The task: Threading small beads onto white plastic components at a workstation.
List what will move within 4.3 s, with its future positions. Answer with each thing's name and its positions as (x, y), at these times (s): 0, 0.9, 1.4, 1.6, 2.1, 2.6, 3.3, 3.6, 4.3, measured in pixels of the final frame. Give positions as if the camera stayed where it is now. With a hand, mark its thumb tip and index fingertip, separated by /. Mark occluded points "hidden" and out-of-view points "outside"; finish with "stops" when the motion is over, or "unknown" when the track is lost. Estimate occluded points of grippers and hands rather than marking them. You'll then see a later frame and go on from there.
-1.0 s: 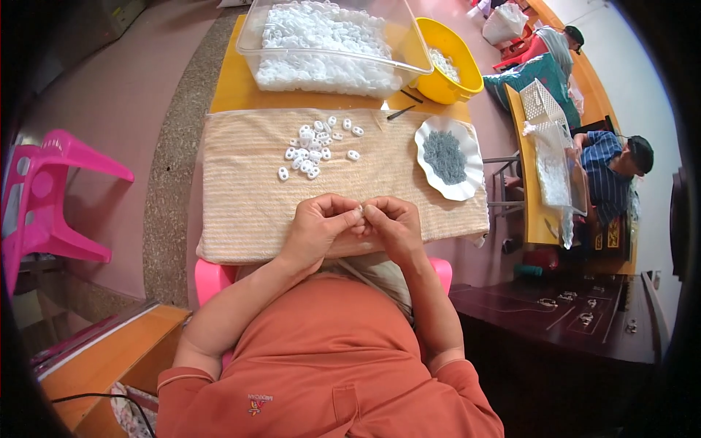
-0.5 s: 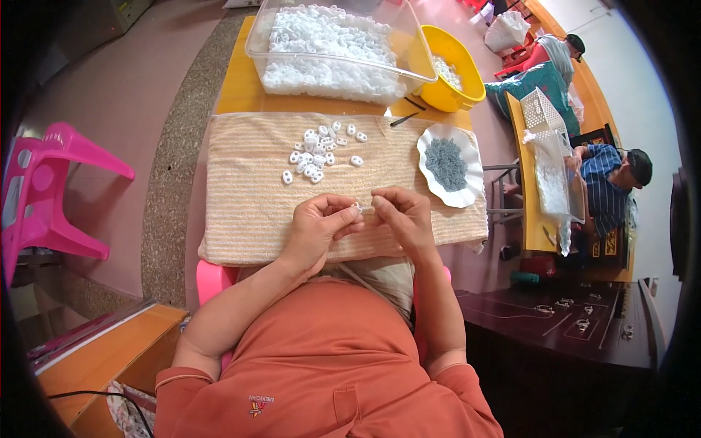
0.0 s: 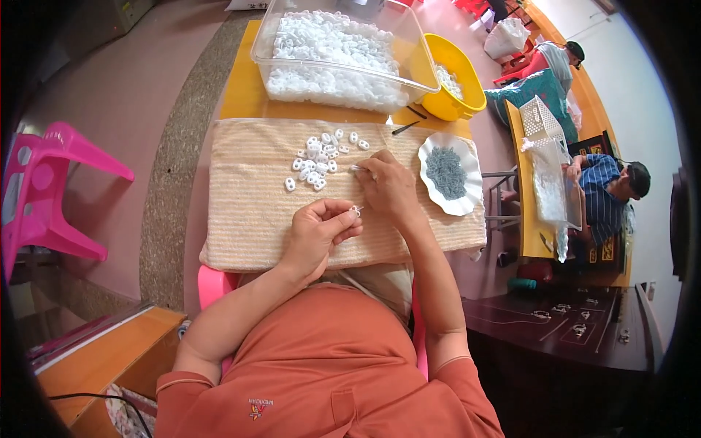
white oval two-hole plastic cap: (354, 168) (365, 179) (365, 182) (367, 185) (370, 191) (367, 204) hidden hidden (370, 205)
right hand: (362, 173)/(363, 167) (374, 186)/(375, 184) (371, 185)/(372, 178) unknown

